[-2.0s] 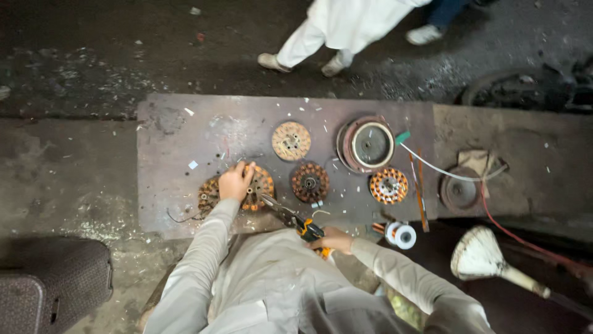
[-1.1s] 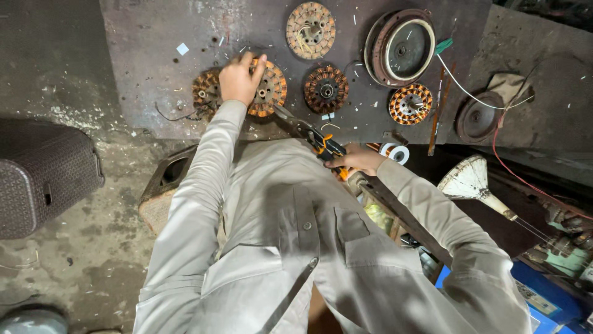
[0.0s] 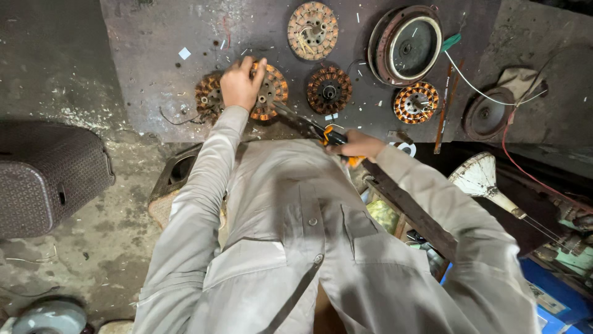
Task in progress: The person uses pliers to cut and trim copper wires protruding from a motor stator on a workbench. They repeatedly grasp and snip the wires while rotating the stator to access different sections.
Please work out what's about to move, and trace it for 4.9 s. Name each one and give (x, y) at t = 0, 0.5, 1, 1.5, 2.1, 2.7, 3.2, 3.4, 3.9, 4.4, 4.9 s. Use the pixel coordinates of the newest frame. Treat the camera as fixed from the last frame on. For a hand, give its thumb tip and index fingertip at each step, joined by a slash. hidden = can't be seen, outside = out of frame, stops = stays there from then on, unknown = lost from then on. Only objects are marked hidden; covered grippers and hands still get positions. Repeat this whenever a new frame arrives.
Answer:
black and orange cutting pliers: (319, 133) (305, 136) (309, 142) (304, 135) (314, 137) (318, 124) (314, 120) (310, 127) (311, 137) (318, 141) (309, 139)
stator with orange copper windings: (261, 92) (258, 94) (260, 96) (262, 93) (265, 86) (269, 78) (272, 75) (273, 83) (267, 89) (269, 95) (267, 96)
left hand: (265, 63)/(253, 68) (261, 64)/(248, 69) (263, 67)/(252, 68) (265, 65)/(254, 69) (259, 56)/(249, 57) (261, 43)/(253, 50) (267, 48)/(257, 52) (267, 54)/(258, 59) (261, 62)/(251, 65) (264, 67)/(255, 71) (263, 68)/(253, 73)
right hand: (330, 154)/(338, 154) (314, 159)/(317, 155) (325, 169)/(327, 164) (314, 161)/(315, 160) (325, 160)/(332, 158) (327, 140)/(326, 138) (321, 149)/(325, 141) (315, 153)/(315, 146) (327, 164)/(328, 163) (332, 166)/(332, 167) (320, 161)/(324, 158)

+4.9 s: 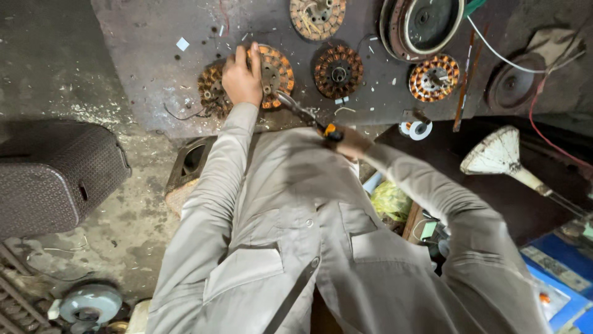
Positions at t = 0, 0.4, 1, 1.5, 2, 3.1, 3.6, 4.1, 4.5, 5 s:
black and orange cutting pliers: (312, 122) (313, 126) (322, 125) (323, 120) (319, 116) (329, 127) (320, 128) (308, 138) (316, 134) (309, 133)
stator with orange copper windings: (264, 78) (265, 78) (269, 75) (268, 72) (269, 73) (272, 82) (268, 85) (271, 84) (273, 82) (272, 87)
left hand: (258, 46)/(248, 52) (259, 47)/(250, 50) (263, 43)/(253, 47) (263, 40)/(253, 43) (262, 41)/(253, 46) (268, 49)/(257, 52) (271, 49)/(258, 54) (275, 53)/(261, 58) stops
right hand: (324, 145)/(328, 141) (327, 156)/(328, 148) (340, 153)/(340, 153) (339, 149)/(343, 149) (329, 142)/(335, 140) (343, 152)/(350, 145) (330, 148)/(332, 151) (319, 164)/(314, 156) (328, 160)/(328, 159) (315, 157)/(316, 159)

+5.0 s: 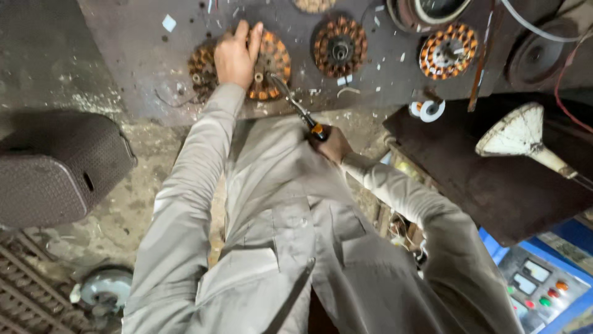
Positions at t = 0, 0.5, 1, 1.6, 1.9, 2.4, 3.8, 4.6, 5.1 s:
black and orange cutting pliers: (303, 113) (311, 104) (309, 105) (324, 114) (326, 114) (323, 107) (306, 119) (301, 115) (302, 116)
left hand: (261, 25)/(247, 30) (260, 24)/(247, 30) (264, 21)/(251, 23) (260, 29)/(244, 29) (260, 30)/(243, 29) (260, 30)/(242, 30) (264, 31)/(249, 31) (268, 31)/(249, 29) (271, 33)/(252, 33)
right hand: (309, 139)/(311, 141) (327, 136)/(330, 136) (320, 135)/(325, 123) (336, 139)/(339, 139) (345, 140)/(342, 138) (340, 135)/(340, 137) (319, 143)/(315, 133) stops

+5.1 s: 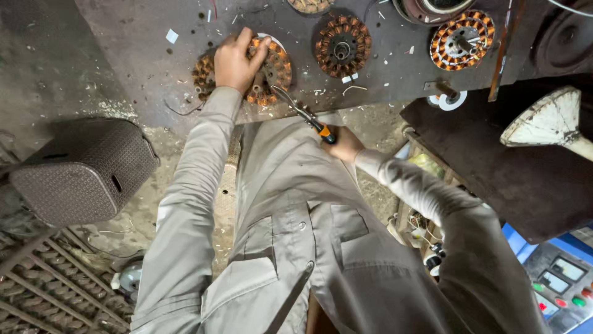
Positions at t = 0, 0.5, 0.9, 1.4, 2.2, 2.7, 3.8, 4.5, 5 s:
black and orange cutting pliers: (309, 118) (313, 120) (312, 120) (310, 116) (314, 94) (344, 27) (342, 64) (346, 102) (324, 103)
stator with orange copper windings: (259, 71) (258, 66) (256, 64) (254, 60) (268, 54) (241, 26) (224, 78) (255, 60) (253, 59)
left hand: (268, 38)/(250, 39) (268, 33)/(248, 35) (266, 33)/(247, 34) (262, 28)/(243, 30) (274, 18)/(256, 18) (287, 54)/(279, 40) (256, 96)/(249, 85) (235, 13)/(234, 22) (243, 16)/(237, 24)
right hand: (324, 143)/(324, 136) (330, 153)/(331, 150) (331, 150)/(326, 145) (331, 147)/(325, 145) (326, 129)/(328, 124) (339, 80)/(345, 59) (360, 108)/(363, 85) (361, 131)/(365, 111) (342, 133)/(348, 130)

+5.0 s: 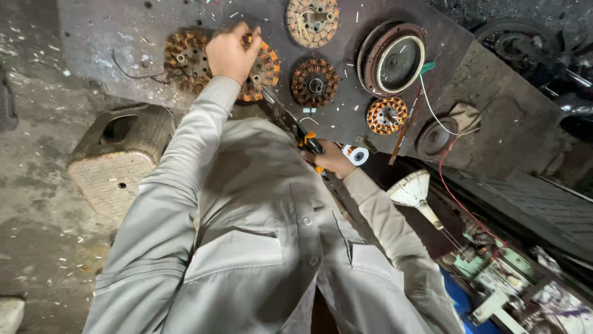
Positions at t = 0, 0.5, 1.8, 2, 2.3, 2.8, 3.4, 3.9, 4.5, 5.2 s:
black and orange cutting pliers: (295, 129) (284, 126) (280, 131) (279, 138) (283, 132) (285, 142) (286, 128) (280, 123) (296, 132) (272, 143)
left hand: (260, 32)/(248, 35) (257, 29)/(244, 33) (254, 32)/(243, 36) (256, 35)/(244, 38) (256, 32)/(243, 36) (254, 32)/(243, 37) (252, 32)/(241, 36) (256, 32)/(244, 33) (263, 42)/(242, 45) (267, 46)/(245, 47)
right hand: (303, 158)/(306, 158) (286, 158)/(287, 153) (283, 166)/(284, 157) (284, 167)/(285, 163) (287, 161)/(284, 156) (295, 174)/(294, 169) (295, 153)/(294, 151) (284, 155)/(287, 152) (304, 156)/(305, 154) (278, 170)/(276, 166)

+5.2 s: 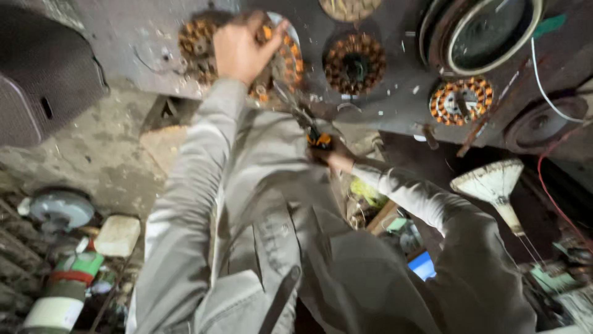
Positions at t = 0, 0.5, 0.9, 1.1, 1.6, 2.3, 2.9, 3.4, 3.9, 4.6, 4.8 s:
black and orange cutting pliers: (308, 122) (321, 129) (323, 122) (313, 121) (310, 131) (321, 126) (321, 131) (318, 114) (299, 123) (317, 128) (316, 120)
left hand: (285, 23)/(260, 24) (284, 25)/(260, 30) (282, 29)/(259, 23) (282, 24)/(260, 23) (284, 23)/(263, 27) (286, 30)/(264, 28) (287, 30)/(265, 29) (288, 30)/(262, 29) (285, 32)/(264, 30) stops
right hand: (311, 155)/(311, 149) (331, 164)/(332, 157) (329, 151)/(331, 142) (317, 152)/(319, 141) (319, 162)/(316, 154) (326, 162)/(327, 157) (330, 166)/(333, 162) (329, 149)/(332, 138) (313, 158)/(312, 146) (328, 160)/(329, 154) (326, 152)/(325, 147)

